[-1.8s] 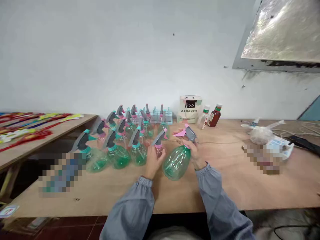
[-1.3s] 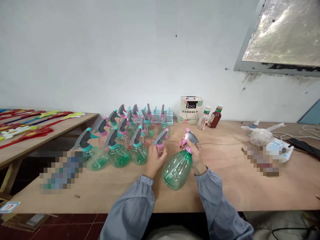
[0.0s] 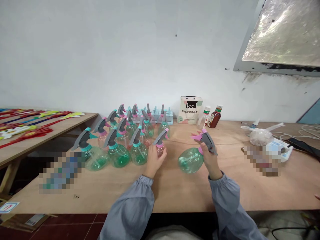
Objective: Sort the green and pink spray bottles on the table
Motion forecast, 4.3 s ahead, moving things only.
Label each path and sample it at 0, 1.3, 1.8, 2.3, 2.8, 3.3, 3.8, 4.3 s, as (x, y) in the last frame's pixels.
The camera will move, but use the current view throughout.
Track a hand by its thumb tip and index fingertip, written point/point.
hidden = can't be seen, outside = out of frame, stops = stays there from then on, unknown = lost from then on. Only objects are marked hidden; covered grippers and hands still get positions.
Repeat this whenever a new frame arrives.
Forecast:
green spray bottle with pink trigger: (194, 157) hidden hidden (225, 129) stops
pink spray bottle: (158, 151) (159, 150) (159, 150) (169, 152) (178, 158) (184, 159) (183, 162) (180, 162)
green spray bottle with teal trigger: (165, 127) (165, 127) (165, 127) (165, 127) (165, 127) (166, 133) (164, 142) (163, 142)
left hand: (164, 149)/(162, 144) (164, 149)/(162, 145) (164, 149)/(162, 145) (172, 153)/(172, 147) (168, 136)/(162, 127) (168, 135)/(162, 127) (167, 148)/(160, 138) (167, 148)/(160, 138)

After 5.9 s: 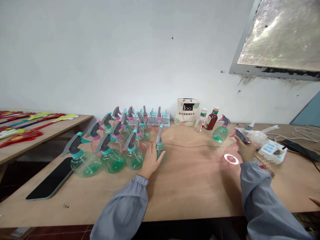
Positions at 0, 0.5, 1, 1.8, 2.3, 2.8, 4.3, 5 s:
pink spray bottle: hidden (235, 153) (233, 142) stops
green spray bottle with teal trigger: (160, 149) (160, 149) (160, 149) (178, 155) (182, 156) (176, 164) (170, 168) (176, 171)
pink spray bottle: (159, 121) (159, 121) (159, 121) (159, 121) (159, 122) hidden (154, 148) (155, 147)
left hand: (163, 152)/(156, 141) (163, 152)/(157, 141) (163, 152)/(156, 140) (163, 132)/(163, 127) (165, 123)/(164, 120) unknown

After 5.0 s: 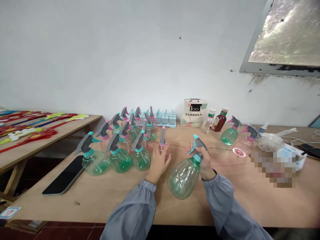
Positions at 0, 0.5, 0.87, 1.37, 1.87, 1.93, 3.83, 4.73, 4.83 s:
green spray bottle with teal trigger: (186, 175) (234, 169) (261, 167) (260, 159) stops
pink spray bottle: (162, 149) (162, 148) (162, 149) (162, 149) (167, 150) (171, 151) (185, 164) (274, 190) (287, 194)
green spray bottle with teal trigger: (142, 157) (142, 157) (142, 157) (142, 157) (142, 157) (142, 157) (149, 154) stops
left hand: (168, 154)/(168, 145) (169, 154)/(168, 145) (169, 154)/(168, 145) (168, 154)/(168, 145) (173, 158)/(174, 146) (176, 160)/(178, 148) (155, 154)/(143, 147) (156, 154)/(144, 146) (156, 155)/(145, 146)

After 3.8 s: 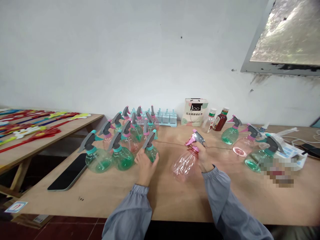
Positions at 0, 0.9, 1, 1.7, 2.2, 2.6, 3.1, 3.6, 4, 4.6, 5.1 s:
pink spray bottle: (186, 162) (272, 188) (285, 192) (289, 179) (288, 177) (285, 175) stops
green spray bottle with teal trigger: (150, 153) (151, 152) (152, 151) (153, 152) (154, 152) (155, 152) (171, 161) (183, 160) (183, 162) (182, 161) (180, 160)
pink spray bottle: (146, 135) (146, 135) (146, 135) (146, 135) (146, 135) (146, 135) (146, 135) (148, 138) (151, 142) stops
left hand: (156, 153)/(144, 146) (157, 153)/(145, 145) (157, 153)/(146, 145) (159, 153)/(148, 145) (159, 153)/(148, 144) (160, 154)/(149, 145) (176, 168)/(170, 152) (155, 139)/(141, 131) (157, 145)/(147, 138) stops

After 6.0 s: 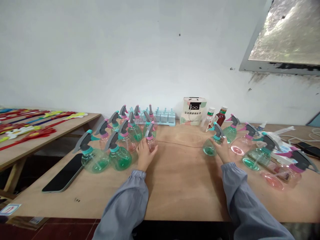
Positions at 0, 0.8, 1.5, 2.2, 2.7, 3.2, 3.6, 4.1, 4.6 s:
green spray bottle with teal trigger: (211, 145) (215, 131) stops
pink spray bottle: (150, 142) (151, 142) (173, 155) (180, 163) (177, 168) (178, 168) (180, 167) (189, 160) (226, 146)
green spray bottle with teal trigger: (149, 124) (149, 124) (149, 124) (154, 135) (153, 148) stops
left hand: (156, 145)/(146, 137) (156, 146)/(147, 137) (176, 163)/(170, 149) (156, 132)/(152, 128) (157, 146)/(154, 141) stops
right hand: (209, 138)/(217, 134) (211, 129)/(221, 131) (165, 145)/(171, 135) (184, 145)/(180, 137) (180, 144)/(177, 144) (182, 143)/(181, 145) (182, 142)/(181, 144) (192, 140)/(191, 140) (228, 132)/(230, 133)

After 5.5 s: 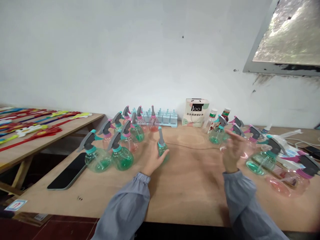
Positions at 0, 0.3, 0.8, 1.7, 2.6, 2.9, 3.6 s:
green spray bottle with teal trigger: (162, 151) (175, 160) (188, 162) (183, 169) (179, 173) (178, 168) (182, 167)
pink spray bottle: (154, 123) (154, 123) (154, 123) (150, 148) (154, 149) stops
left hand: (167, 149)/(162, 141) (179, 166)/(174, 154) (159, 122)/(158, 116) (154, 151)/(157, 146) (161, 153)/(162, 143) stops
right hand: (224, 141)/(227, 134) (169, 156)/(171, 141) (190, 144)/(186, 137) (190, 139)/(182, 138) (185, 146)/(182, 145) (189, 142)/(185, 143) (194, 144)/(192, 143)

